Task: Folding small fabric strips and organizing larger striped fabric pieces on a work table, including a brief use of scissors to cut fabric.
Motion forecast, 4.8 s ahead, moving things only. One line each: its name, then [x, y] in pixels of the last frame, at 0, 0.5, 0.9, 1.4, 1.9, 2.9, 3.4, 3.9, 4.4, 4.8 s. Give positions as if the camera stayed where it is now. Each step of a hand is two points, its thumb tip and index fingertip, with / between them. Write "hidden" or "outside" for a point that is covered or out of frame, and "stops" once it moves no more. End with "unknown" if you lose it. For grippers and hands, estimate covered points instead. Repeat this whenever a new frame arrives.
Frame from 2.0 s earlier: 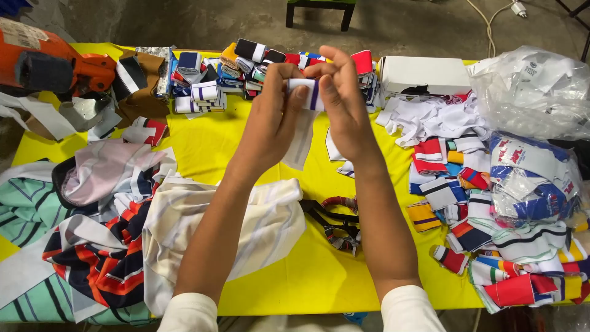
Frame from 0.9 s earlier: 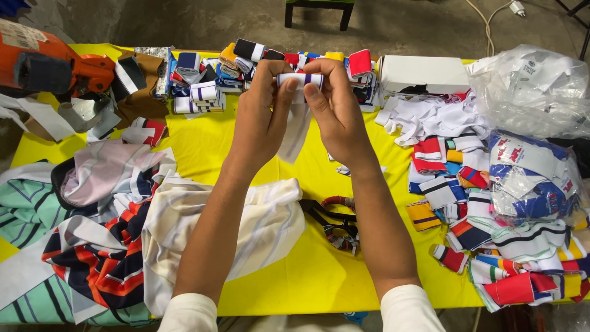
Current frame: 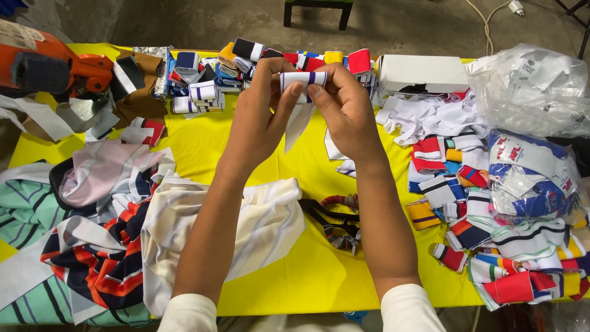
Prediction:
white fabric strip with purple stripes: [303, 83] [306, 84] [314, 100] [310, 103] [306, 86] [295, 89] [299, 89] [296, 83] stops
left hand: [301, 87]/[293, 77] [305, 97]/[299, 80] [300, 103]/[303, 94] [283, 102]/[301, 80] [296, 82]/[291, 83] [279, 76]/[280, 88] [285, 80]/[284, 84] [291, 78]/[288, 77] [302, 86]/[299, 76] [299, 82]/[298, 78]
right hand: [309, 87]/[306, 83] [312, 89]/[309, 77] [326, 97]/[319, 87] [318, 101]/[319, 93] [312, 87]/[308, 79] [291, 99]/[291, 93] [293, 94]/[288, 93] [301, 87]/[304, 97] [302, 85]/[305, 78] [304, 88]/[303, 77]

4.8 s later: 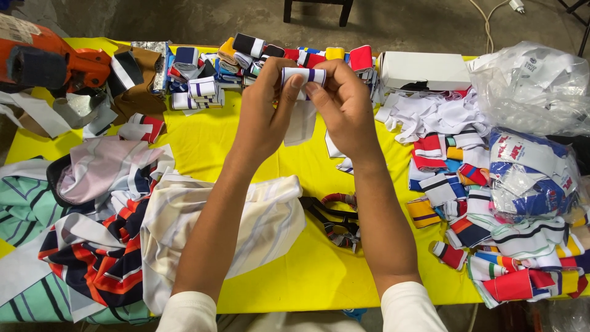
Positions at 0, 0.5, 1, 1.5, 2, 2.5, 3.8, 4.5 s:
white fabric strip with purple stripes: [303, 79] [304, 82] [311, 79] [314, 89] [314, 97] [308, 85] stops
left hand: [302, 79]/[300, 75] [296, 78]/[298, 74] [303, 84]/[303, 79] [304, 94]/[306, 82] [293, 81]/[305, 72] [306, 81]/[305, 81] [310, 87]/[303, 71] [306, 91]/[303, 74]
right hand: [307, 85]/[306, 74] [308, 89]/[308, 80] [315, 85]/[312, 72] [318, 90]/[317, 80] [322, 90]/[323, 81] [310, 89]/[311, 82] [310, 90]/[306, 81] [309, 92]/[309, 73]

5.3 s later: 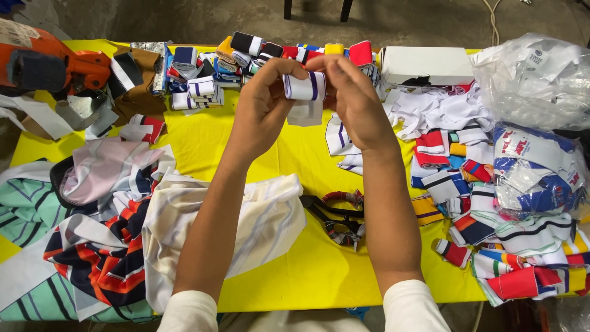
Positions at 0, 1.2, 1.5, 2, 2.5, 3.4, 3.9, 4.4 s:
white fabric strip with purple stripes: [303, 87] [302, 80] [300, 93] [296, 85] [294, 85] [171, 63] [175, 95] [179, 92]
left hand: [287, 100]/[303, 79] [291, 79]/[298, 77] [287, 78]/[295, 74] [292, 84]/[289, 70] [296, 83]/[293, 78] [168, 58]/[156, 55] [171, 88]/[160, 85] [173, 86]/[167, 86]
right hand: [331, 64]/[308, 66] [305, 91]/[308, 75] [312, 90]/[305, 77] [304, 86]/[302, 70] [302, 91]/[303, 78] [336, 68]/[333, 67] [331, 69]/[329, 67] [329, 72]/[327, 70]

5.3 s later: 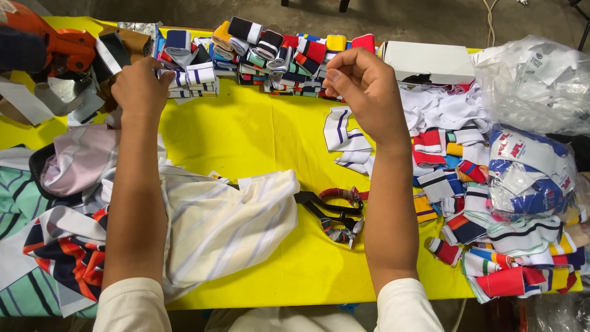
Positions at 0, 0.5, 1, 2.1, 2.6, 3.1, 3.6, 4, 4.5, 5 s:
white fabric strip with purple stripes: [175, 79] [182, 90] [181, 92] [163, 81] [172, 85] [178, 83] [179, 83] [181, 78] [174, 84] [174, 84]
folded navy fabric strip: [177, 41] [177, 41] [177, 41] [177, 41] [177, 41] [177, 41] [177, 41] [177, 41] [177, 41] [175, 24]
left hand: [173, 73]/[158, 67] [175, 78]/[154, 77] [172, 94]/[175, 80] [157, 80]/[158, 72] [172, 84]/[156, 67] [180, 82]/[166, 76] [176, 100]/[171, 78] [181, 90]/[174, 71] [181, 10]/[189, 4] [193, 35]/[206, 21]
right hand: [328, 72]/[327, 68] [329, 72]/[326, 68] [328, 74]/[324, 71] [328, 73]/[325, 70] [324, 77]/[320, 74] [322, 79]/[319, 75] [321, 79]/[318, 76] [321, 79]/[318, 76] [336, 67]/[333, 62] [352, 59]/[347, 57]

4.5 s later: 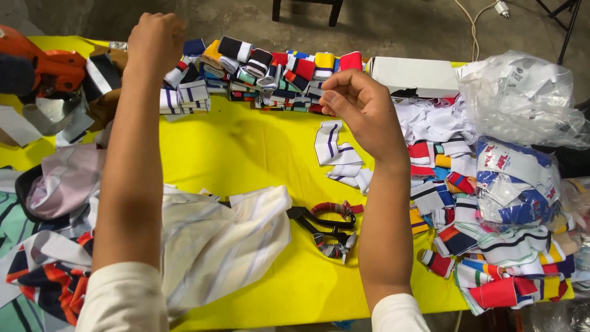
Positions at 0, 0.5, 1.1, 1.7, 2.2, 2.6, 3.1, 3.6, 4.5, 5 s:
white fabric strip with purple stripes: [339, 157] [339, 157] [339, 157] [339, 157] [339, 157] [339, 157] [339, 157] [339, 157] [327, 123] [284, 108]
folded navy fabric strip: [194, 46] [181, 36] [168, 26] [152, 96] [167, 106] stops
folded red, white and black strip: [180, 71] [180, 71] [180, 71] [180, 71] [166, 64] [184, 73] [179, 67] [183, 68] [176, 76] [176, 76]
left hand: [175, 34]/[183, 28] [186, 56]/[200, 42] [162, 39]/[172, 20] [158, 96]/[168, 79] [152, 80]/[156, 63] [169, 80]/[183, 55] [159, 81]/[172, 67] [171, 64]/[188, 58] [320, 126]/[324, 115] [248, 73]/[230, 62]
right hand: [326, 93]/[322, 88] [341, 85]/[336, 83] [342, 86]/[336, 84] [327, 93]/[323, 90] [330, 93]/[328, 89] [331, 92]/[328, 88] [330, 90]/[326, 86] [364, 80]/[358, 75] [326, 135]/[330, 102] [306, 139]/[305, 143]

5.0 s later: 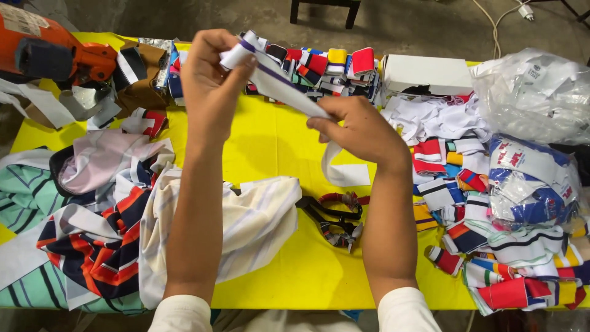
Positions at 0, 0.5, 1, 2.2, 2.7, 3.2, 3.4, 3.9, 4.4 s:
white fabric strip with purple stripes: [290, 94] [306, 82] [317, 102] [295, 127] [302, 130] stops
left hand: [256, 58]/[239, 47] [247, 58]/[232, 74] [262, 120]/[252, 123] [304, 103]/[310, 82] [295, 100]/[308, 103] [293, 102]/[312, 100] [291, 100]/[313, 89] [307, 103]/[315, 90] [307, 104]/[313, 92]
right hand: [310, 124]/[310, 128] [357, 91]/[359, 91] [390, 69]/[386, 82] [316, 118]/[312, 93] [330, 100]/[324, 94] [323, 102]/[316, 100] [321, 104]/[316, 100] [321, 99]/[318, 96] [320, 101]/[318, 95]

